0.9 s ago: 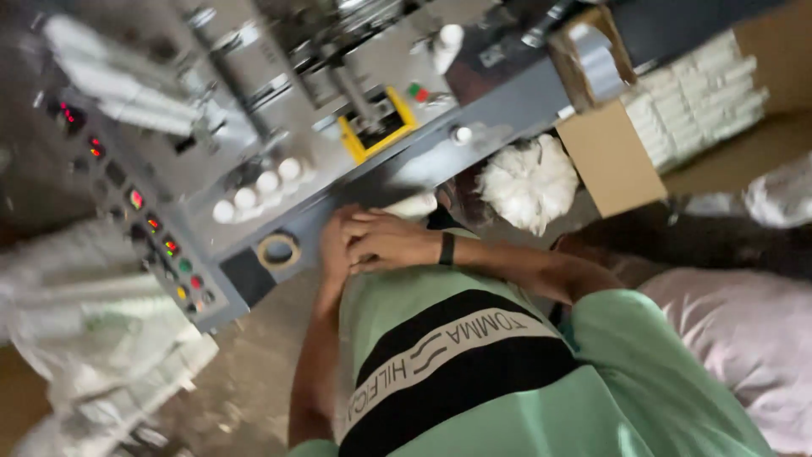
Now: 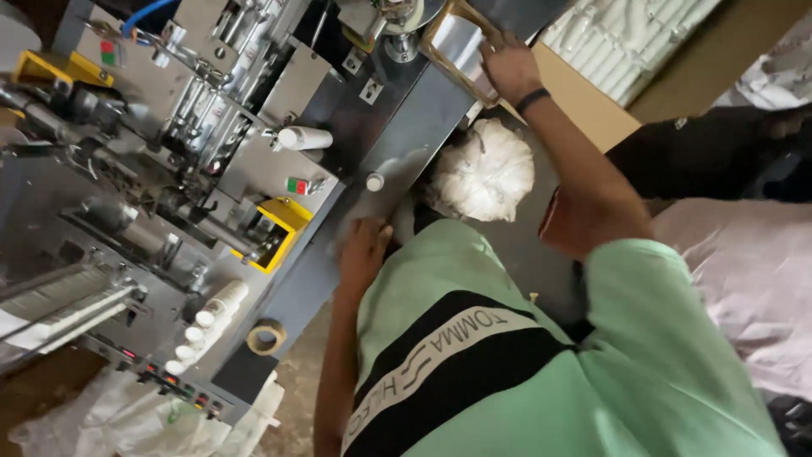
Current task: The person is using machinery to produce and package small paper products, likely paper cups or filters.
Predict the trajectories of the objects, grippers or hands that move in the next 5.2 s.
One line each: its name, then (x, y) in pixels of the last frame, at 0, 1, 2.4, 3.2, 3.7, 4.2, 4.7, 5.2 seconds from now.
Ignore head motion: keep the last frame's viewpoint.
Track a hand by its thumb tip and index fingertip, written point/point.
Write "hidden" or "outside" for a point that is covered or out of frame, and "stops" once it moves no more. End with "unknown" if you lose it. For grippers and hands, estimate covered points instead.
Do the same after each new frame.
white paper cup stack: (225, 302) (225, 302) (225, 302) (260, 327) (246, 362) hidden hidden hidden
clear plastic sleeve: hidden (371, 203) (240, 361) (260, 360) (223, 383) hidden hidden hidden
clear plastic sleeve: hidden hidden hidden hidden hidden (392, 231) (310, 292) (204, 382)
left hand: (388, 231)/(380, 221) (362, 200)/(361, 201) (238, 365)/(250, 367) (259, 342)/(248, 331) (206, 369)/(193, 348) (330, 286)/(323, 260) (296, 280)/(303, 285) (223, 382)/(216, 390)
right hand: (486, 63)/(487, 52) (391, 224)/(356, 170) (260, 371)/(250, 371) (258, 387)/(248, 383) (198, 370)/(191, 360) (375, 239)/(364, 225) (309, 307)/(303, 276) (213, 412)/(207, 400)

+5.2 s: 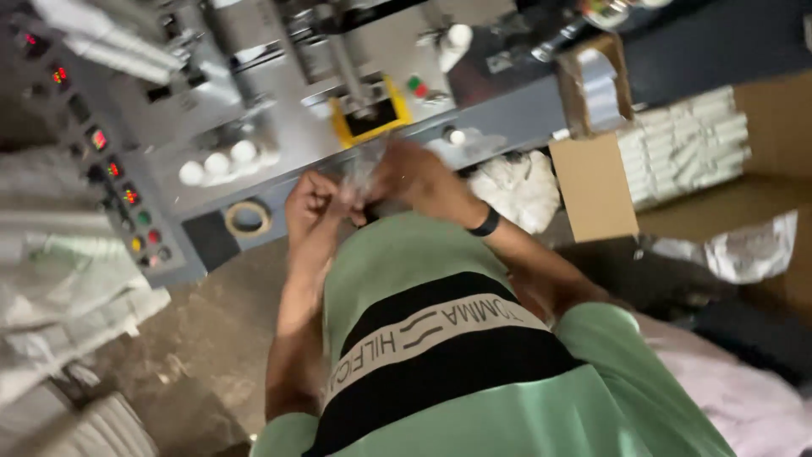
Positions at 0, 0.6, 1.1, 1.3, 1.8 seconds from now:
white paper cup stack: (251, 155) (251, 155) (293, 190) (337, 209) (399, 194)
clear plastic sleeve: (359, 175) (262, 213) (294, 211) (329, 212) (400, 193)
left hand: (353, 193)/(345, 195) (260, 216)/(253, 211) (297, 213)/(287, 194) (305, 218)/(304, 202) (380, 167)/(385, 154)
right hand: (373, 204)/(367, 190) (261, 204)/(266, 188) (295, 228)/(288, 221) (271, 263)/(267, 258) (387, 190)/(392, 147)

